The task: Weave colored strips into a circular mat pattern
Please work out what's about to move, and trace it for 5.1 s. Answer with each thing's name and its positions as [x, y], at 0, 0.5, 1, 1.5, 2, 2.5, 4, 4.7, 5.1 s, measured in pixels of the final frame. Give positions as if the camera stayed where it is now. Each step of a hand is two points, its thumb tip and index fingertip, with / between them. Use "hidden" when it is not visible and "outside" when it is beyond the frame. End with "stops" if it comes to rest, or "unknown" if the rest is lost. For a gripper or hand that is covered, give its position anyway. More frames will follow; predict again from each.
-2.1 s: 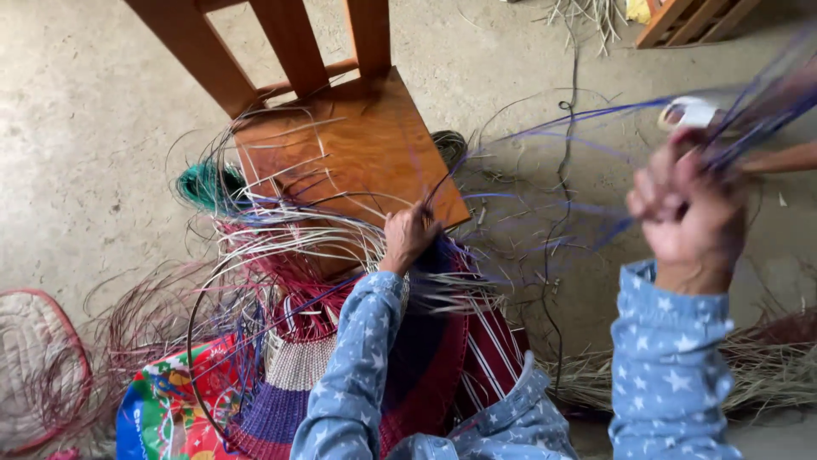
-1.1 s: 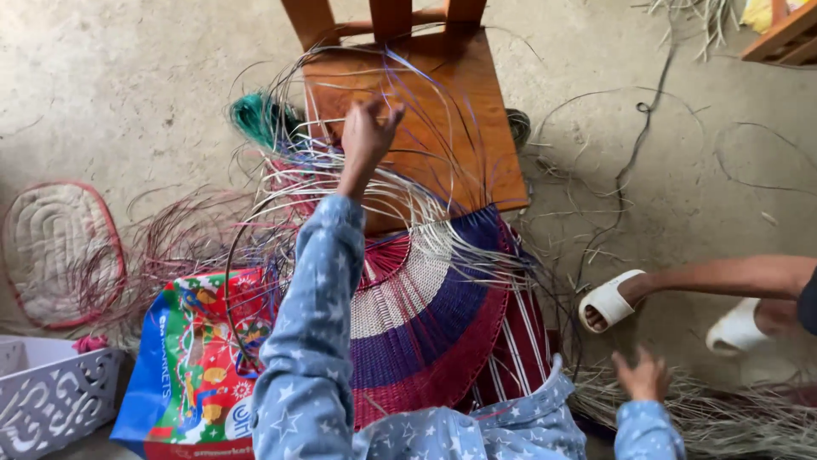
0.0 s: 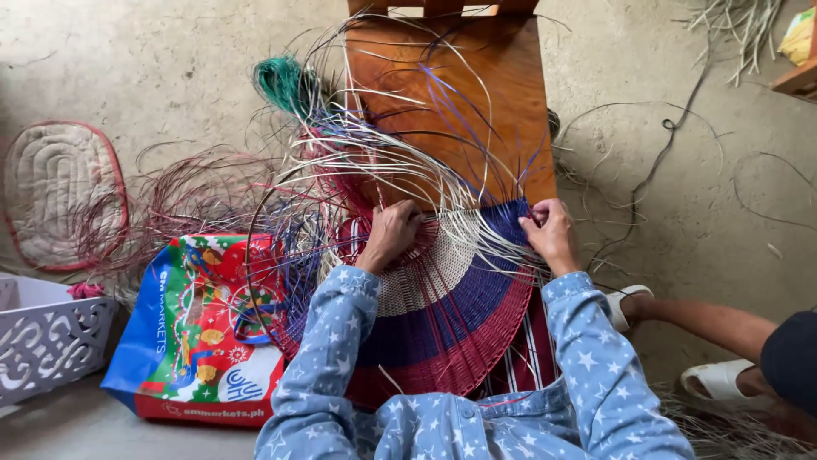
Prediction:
round red, white and navy woven mat with loose strips: [421, 287] [427, 280] [483, 282] [462, 291] [454, 290] [466, 281] [473, 286] [484, 286] [496, 296]
left hand: [423, 220]/[418, 216] [427, 204]/[424, 200] [474, 217]/[471, 216] [462, 234]/[453, 234] [444, 230]/[438, 236] [442, 235]/[442, 231] [434, 239]/[433, 239] [436, 247]/[439, 243] [442, 268]/[449, 265]
right hand: [524, 220]/[534, 211] [565, 185]/[566, 174] [627, 166]/[614, 138] [514, 104]/[508, 96] [572, 77]/[569, 68] [608, 113]/[607, 100] [581, 274]/[629, 207] [677, 364]/[670, 304] [806, 214]/[801, 186]

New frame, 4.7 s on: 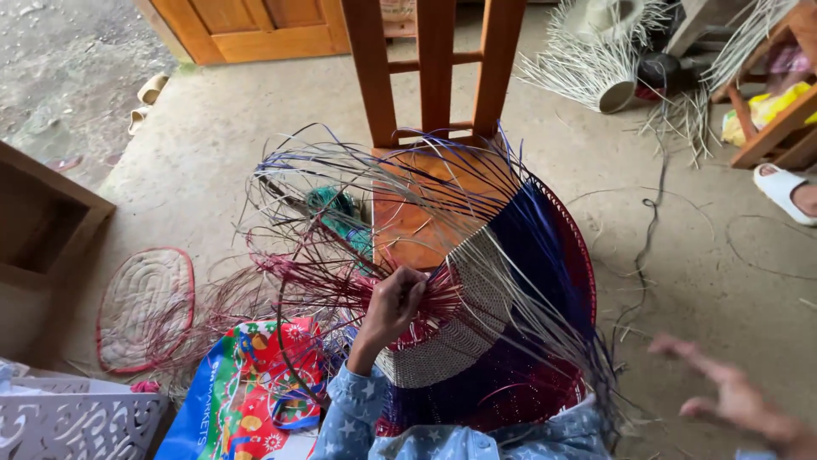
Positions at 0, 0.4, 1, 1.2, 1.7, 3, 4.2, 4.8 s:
left hand: [424, 290]/[426, 286] [427, 300]/[431, 295] [426, 310]/[424, 309] [429, 311]/[426, 309] [434, 312]/[430, 314] [429, 315]/[424, 316] stops
right hand: [677, 404]/[653, 346] [642, 213]/[630, 197] [564, 190]/[551, 180] [554, 192]/[544, 180] [556, 191]/[554, 183] [583, 154]/[607, 123] [568, 232]/[550, 218] [564, 226]/[548, 208]

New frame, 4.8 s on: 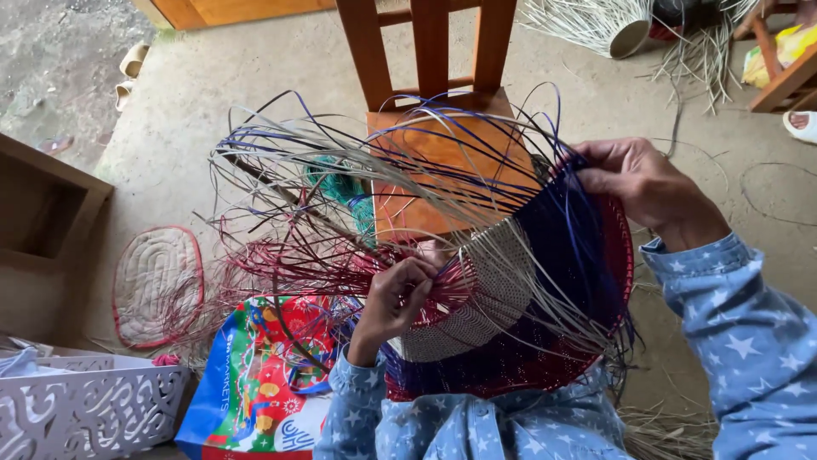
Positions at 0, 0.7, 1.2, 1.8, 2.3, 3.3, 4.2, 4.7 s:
round red, white and navy woven mat with loose strips: [485, 294] [477, 290] [476, 283] [470, 284] [465, 286] [472, 293] stops
left hand: [429, 288]/[424, 291] [428, 273]/[430, 262] [441, 250]/[436, 250] [432, 249]/[434, 250] [428, 253]/[426, 252] [440, 262]/[439, 254] [430, 263]/[435, 256] [434, 269]/[438, 263]
right hand: [576, 186]/[559, 166] [578, 180]/[565, 154] [572, 175]/[565, 149] [564, 173]/[553, 161] [562, 182]/[551, 163] [585, 187]/[579, 161] [549, 185]/[542, 170] [552, 191]/[540, 181]

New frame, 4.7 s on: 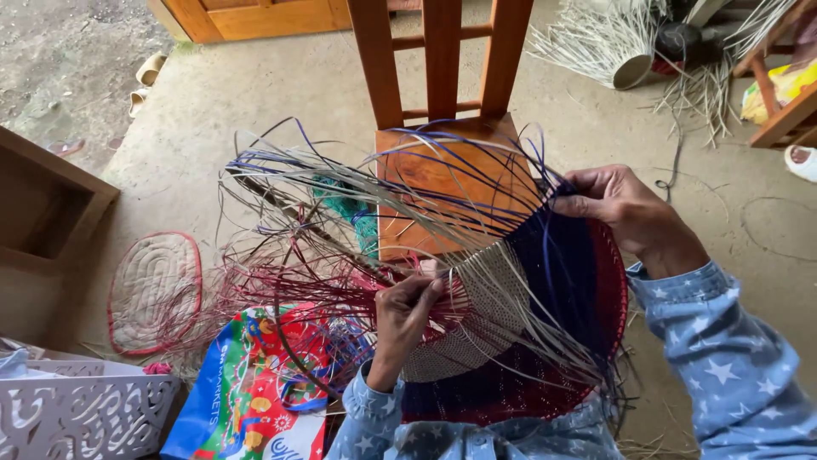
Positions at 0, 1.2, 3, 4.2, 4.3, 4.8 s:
round red, white and navy woven mat with loose strips: [483, 309] [477, 334] [465, 345] [477, 362] [478, 362] [470, 372]
left hand: [441, 287]/[445, 281] [465, 274]/[466, 278] [466, 302]/[467, 306] [469, 303]/[468, 307] [464, 302]/[466, 304] [462, 310]/[461, 315]
right hand: [559, 218]/[548, 207] [527, 156]/[534, 143] [515, 138]/[498, 134] [474, 168]/[502, 146] [514, 186]/[522, 180] [542, 236]/[543, 240]

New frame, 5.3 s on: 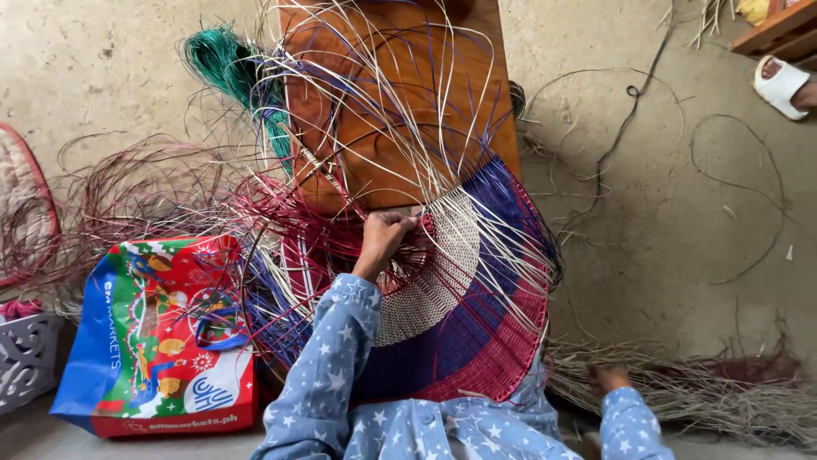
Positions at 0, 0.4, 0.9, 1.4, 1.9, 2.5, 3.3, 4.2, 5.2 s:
round red, white and navy woven mat with loose strips: [421, 291] [421, 287] [429, 280] [441, 281] [439, 283] [483, 290] [500, 304] [522, 315] [490, 309]
left hand: [412, 226]/[413, 230] [414, 220]/[414, 224] [423, 213]/[422, 220] [426, 215]/[427, 217] [417, 211]/[422, 216] [443, 231]/[451, 223] [450, 262]/[454, 257] [465, 254]/[471, 248] [440, 256]/[443, 215]
right hand: [589, 356]/[594, 372] [600, 220]/[609, 212] [524, 119]/[520, 113] [555, 94]/[545, 88] [634, 227]/[626, 221] outside/[811, 202] [676, 90]/[656, 91] [760, 137]/[753, 148] [577, 245]/[578, 243]

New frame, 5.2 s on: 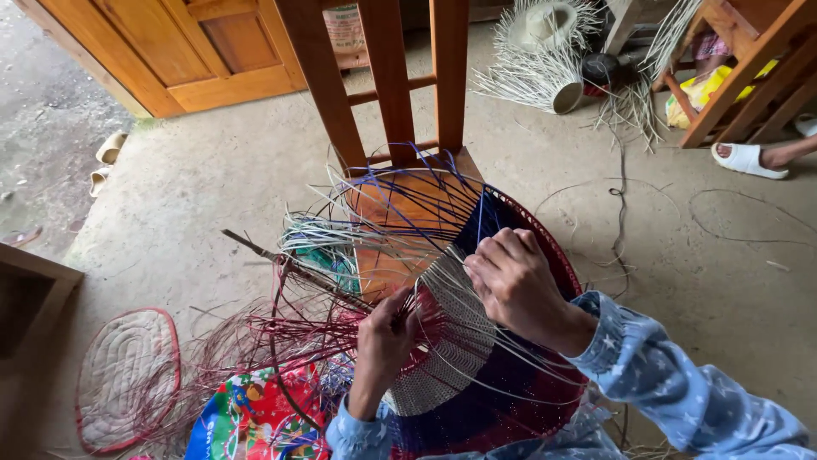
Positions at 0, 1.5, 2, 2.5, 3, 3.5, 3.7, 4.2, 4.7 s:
round red, white and navy woven mat with loose strips: [449, 335] [439, 342] [439, 345] [440, 342] [441, 337] [456, 337] [483, 372] [447, 337] [449, 336]
left hand: [417, 314]/[412, 286] [456, 201]/[459, 190] [464, 193]/[453, 196] [466, 190]/[444, 181] [462, 204]/[457, 182] [461, 190]/[449, 189] [462, 188]/[444, 190] [457, 203]/[449, 194] [467, 203]/[461, 186]
right hand: [471, 266]/[469, 263] [447, 275]/[445, 264] [494, 212]/[480, 198] [495, 210]/[489, 199] [491, 166]/[485, 174] unknown

